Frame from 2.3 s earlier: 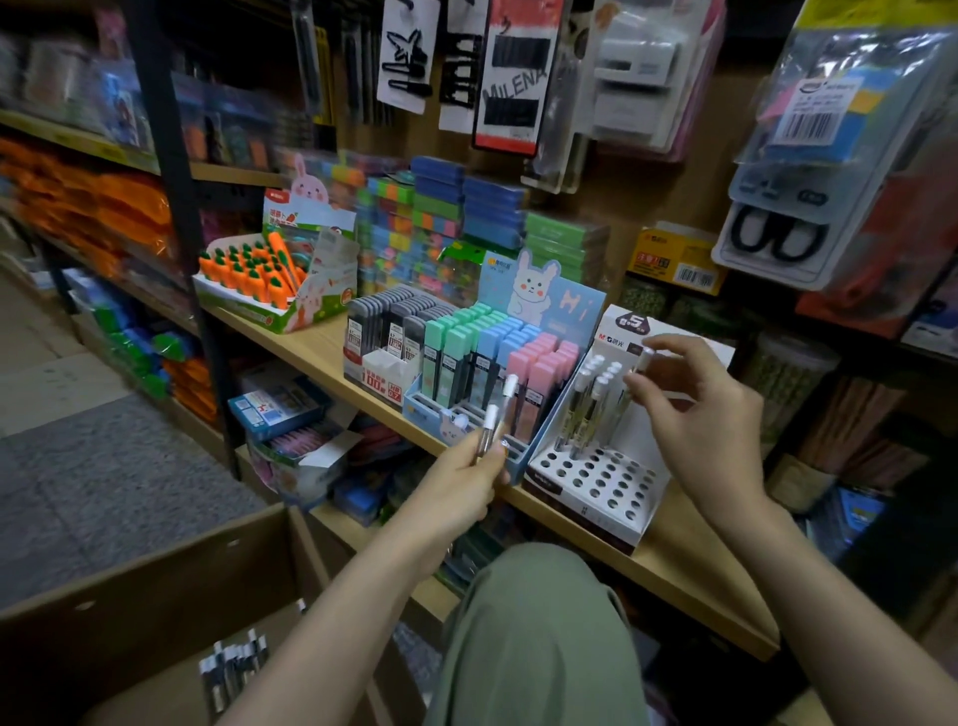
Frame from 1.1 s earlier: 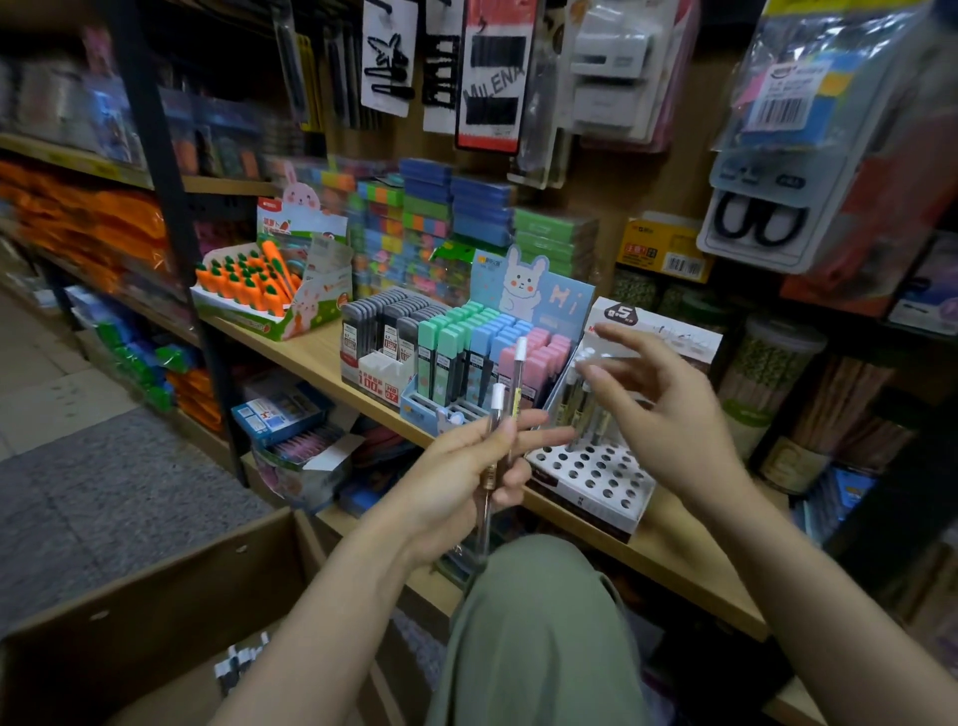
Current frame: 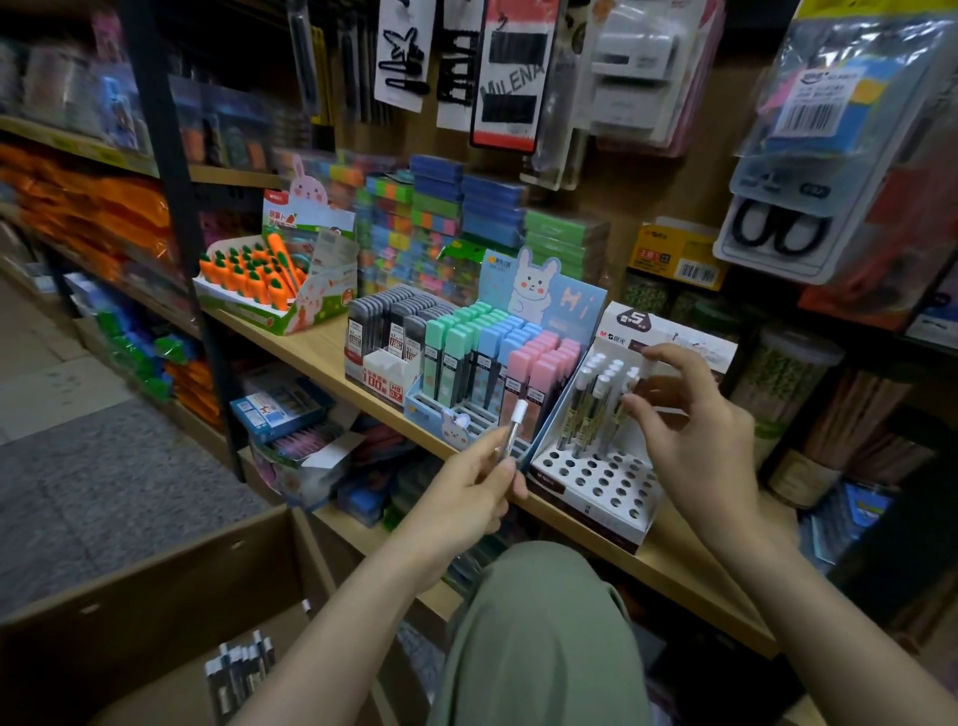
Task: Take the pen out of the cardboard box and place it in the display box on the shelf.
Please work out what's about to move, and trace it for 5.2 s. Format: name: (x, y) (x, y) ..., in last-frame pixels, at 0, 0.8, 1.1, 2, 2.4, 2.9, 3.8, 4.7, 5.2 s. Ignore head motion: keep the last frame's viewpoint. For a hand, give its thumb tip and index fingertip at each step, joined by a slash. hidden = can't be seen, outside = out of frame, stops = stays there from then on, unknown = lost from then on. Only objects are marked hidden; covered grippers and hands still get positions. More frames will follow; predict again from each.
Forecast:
white-capped pen: (510, 434) (540, 438) (577, 431) (621, 419) (611, 421) (606, 420) hidden hidden hidden
bunch of white-capped pens: (239, 674) (239, 674) (239, 674) (239, 674) (239, 674) (239, 674) (239, 674) (247, 677) (260, 676)
left hand: (514, 456)/(519, 415) (542, 474)/(529, 449) (584, 474)/(566, 445) (596, 479)/(543, 433) (597, 478)/(542, 432) (595, 478)/(542, 432) (219, 638)/(225, 631) (236, 696)/(206, 685) (249, 687)/(230, 681)
right hand: (623, 402)/(639, 353) (614, 411)/(630, 356) (582, 412)/(607, 380) (630, 388)/(642, 361) (614, 399)/(625, 373) (602, 408)/(615, 385) (250, 581)/(252, 560) (266, 674)/(293, 625) (266, 678)/(283, 667)

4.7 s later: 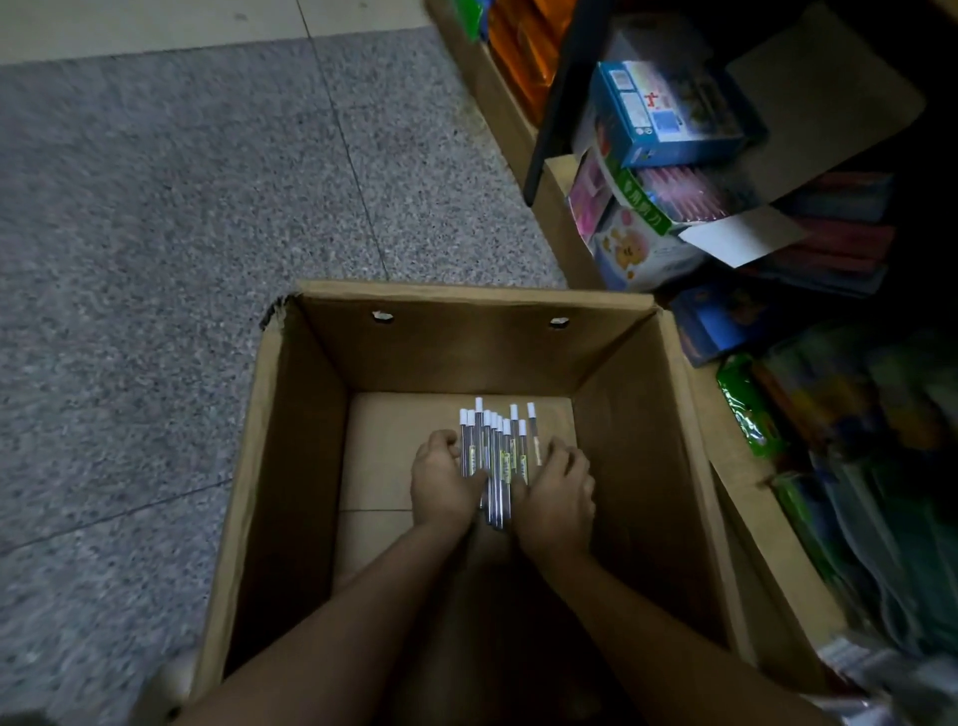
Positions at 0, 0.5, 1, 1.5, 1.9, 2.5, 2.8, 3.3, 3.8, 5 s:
bunch of white-capped pens: (497, 457) (506, 458) (506, 457) (624, 546) hidden hidden hidden hidden hidden hidden
left hand: (484, 472)/(457, 438) (496, 467)/(478, 445) (477, 458)/(483, 459) (613, 457)/(604, 495) unknown
right hand: (520, 471)/(557, 434) (513, 467)/(530, 463) (538, 472)/(542, 468) (666, 547)/(631, 532) unknown

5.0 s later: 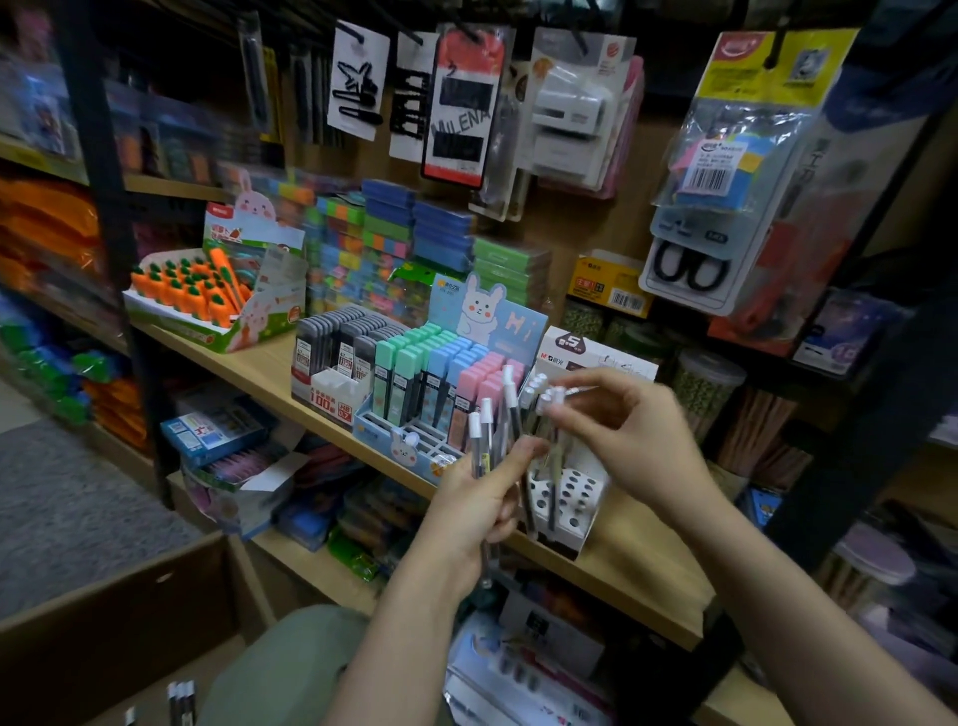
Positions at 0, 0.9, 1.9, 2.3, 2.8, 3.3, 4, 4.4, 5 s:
bunch of white-capped pens: (497, 457) (491, 463) (481, 457) (474, 472) (467, 471) (477, 460) (489, 461) (478, 465) (475, 468)
white-capped pen: (555, 457) (578, 433) hidden hidden hidden hidden hidden hidden hidden
white-capped pen: hidden hidden (594, 414) (575, 427) (575, 434) (569, 441) hidden hidden hidden
white-capped pen: hidden hidden hidden hidden hidden hidden (582, 419) (576, 436) (566, 443)
left hand: (532, 442)/(539, 452) (523, 449)/(521, 457) (494, 458)/(513, 469) (483, 473)/(500, 470) (480, 469)/(489, 463) (494, 459)/(513, 452) (502, 455)/(520, 450) (495, 479)/(499, 450) (490, 475)/(502, 457)
right hand: (547, 411)/(550, 385) (591, 401)/(592, 384) (591, 379)/(606, 363) (586, 397)/(586, 379) (583, 403)/(597, 399) (578, 419)/(583, 391) (590, 382)/(598, 359) (587, 409)/(595, 388) (572, 410)/(582, 391)

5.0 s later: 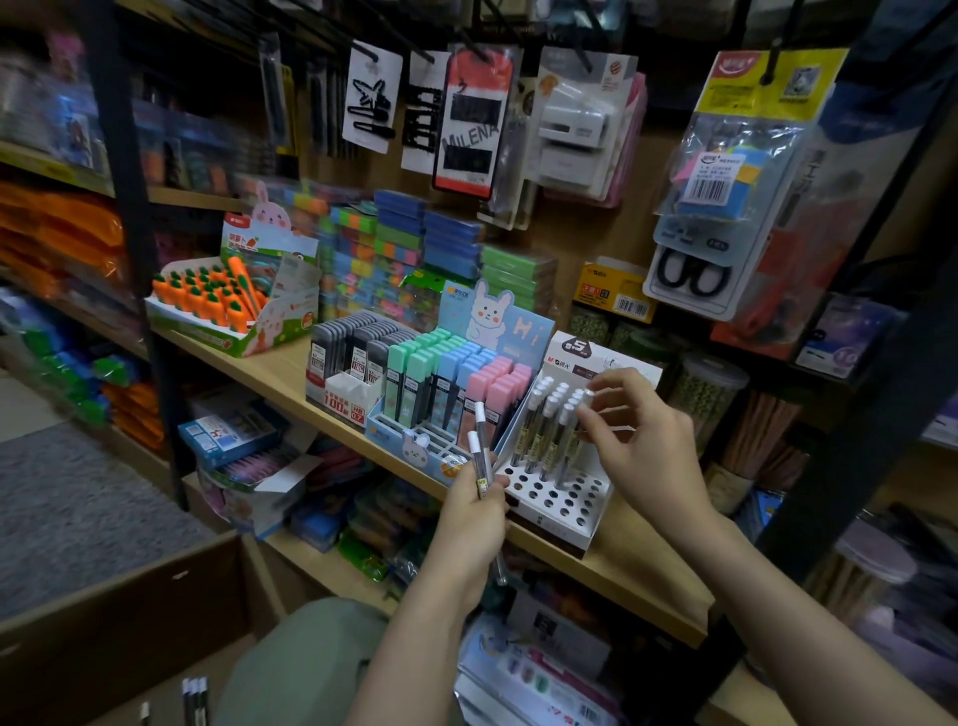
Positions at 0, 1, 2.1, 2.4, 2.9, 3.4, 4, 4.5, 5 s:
white-capped pen: hidden (528, 497) (518, 459) (536, 447) (570, 448) (606, 440) (610, 443) (602, 440) (596, 446)
left hand: (499, 475)/(510, 456) (548, 469)/(573, 459) (528, 482)/(544, 470) (535, 469)/(540, 452) (557, 472)/(560, 453) (569, 518)/(550, 485) (571, 507)/(544, 495) stops
right hand: (578, 411)/(587, 393) (590, 405)/(593, 369) (609, 391)/(614, 385) (612, 404)/(610, 397) (589, 427)/(592, 399) (618, 416)/(622, 395) (629, 415)/(630, 395) (615, 406)/(616, 391) (608, 419)/(603, 402)

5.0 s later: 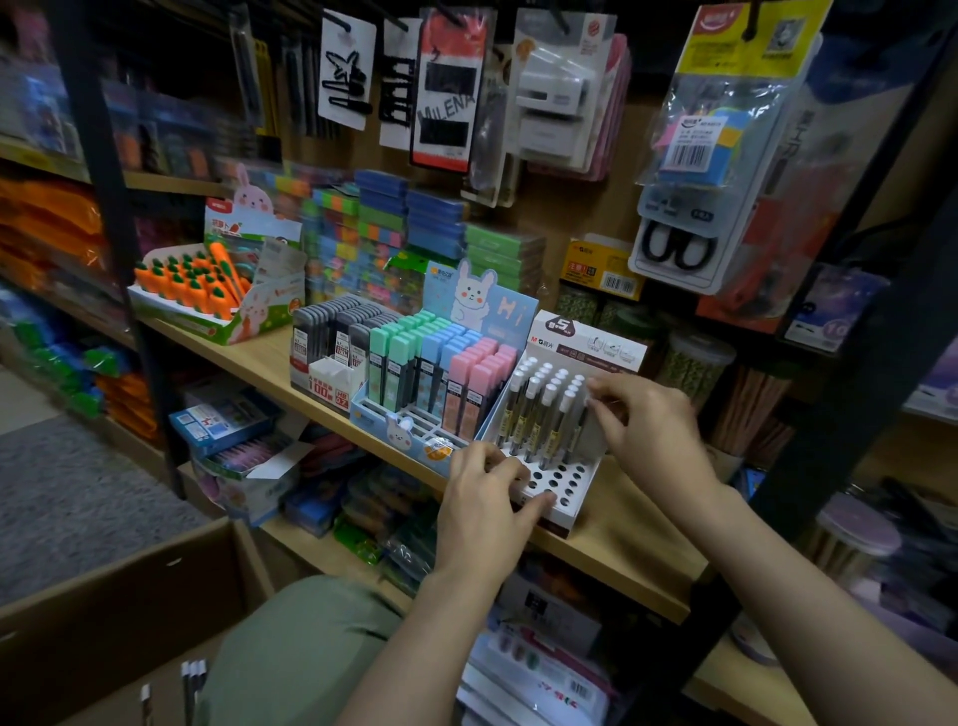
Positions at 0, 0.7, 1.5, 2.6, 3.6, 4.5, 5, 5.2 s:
small bunch of white-capped pens: (189, 693) (189, 693) (189, 693) (154, 684) (473, 403) (477, 452) stops
white-capped pen: hidden hidden hidden hidden (563, 398) (585, 423) (577, 427) (575, 427)
left hand: (555, 489)/(529, 477) (505, 459)/(489, 430) outside (151, 677)/(151, 661) (476, 384)/(497, 400) (486, 454)/(489, 442) (486, 456)/(480, 442) (491, 453)/(492, 445)
right hand: (592, 398)/(587, 381) (526, 366)/(519, 347) (201, 684)/(212, 674) (148, 691)/(163, 669) (548, 386)/(581, 299) (592, 407)/(599, 368) (589, 392)/(588, 376) (586, 394)/(585, 379)

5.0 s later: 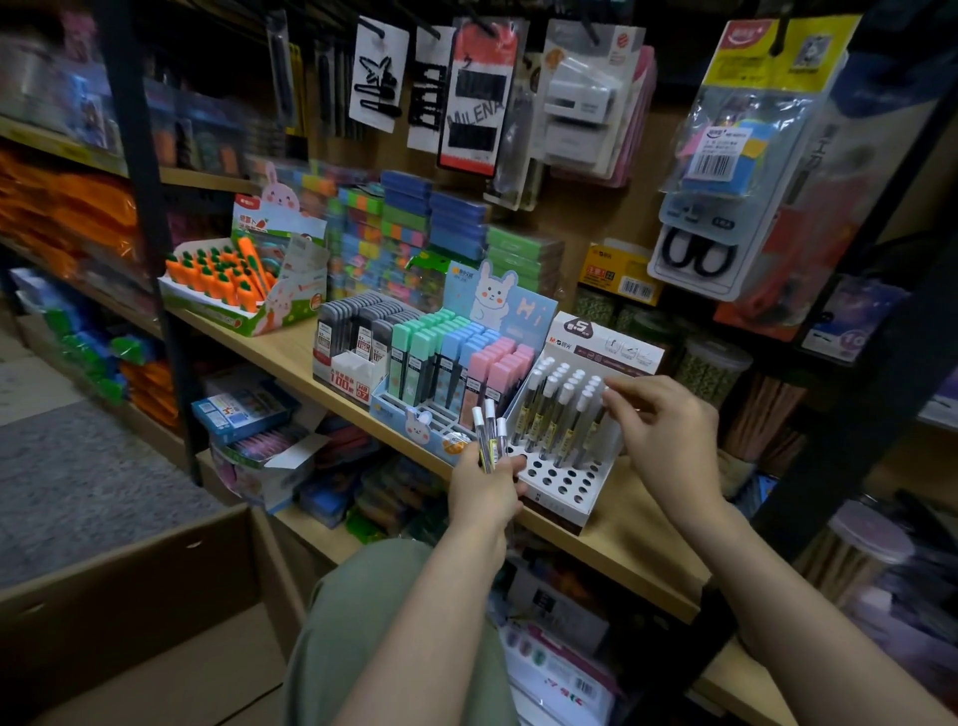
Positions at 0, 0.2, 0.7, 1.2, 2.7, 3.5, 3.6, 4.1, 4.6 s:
small bunch of white-capped pens: (491, 449) (497, 447) (537, 447) (513, 445) hidden hidden hidden hidden hidden
white-capped pen: hidden hidden hidden hidden (580, 425) (615, 425) (611, 420) (607, 425) hidden
white-capped pen: hidden hidden hidden hidden (552, 440) (522, 439) (525, 439) (527, 445) (556, 430)
left hand: (502, 452)/(496, 438) (508, 450)/(508, 442) (547, 432)/(571, 437) (527, 439)/(545, 437) (575, 455)/(590, 449) (527, 451)/(546, 444) (530, 453)/(546, 445) (531, 458)/(549, 447) (555, 441)/(566, 427)
right hand: (606, 393)/(605, 377) (603, 395)/(602, 380) (564, 395)/(567, 355) (583, 378)/(602, 362) (579, 410)/(583, 370) (626, 399)/(629, 368) (624, 390)/(627, 362) (624, 387)/(629, 381) (601, 383)/(601, 354)

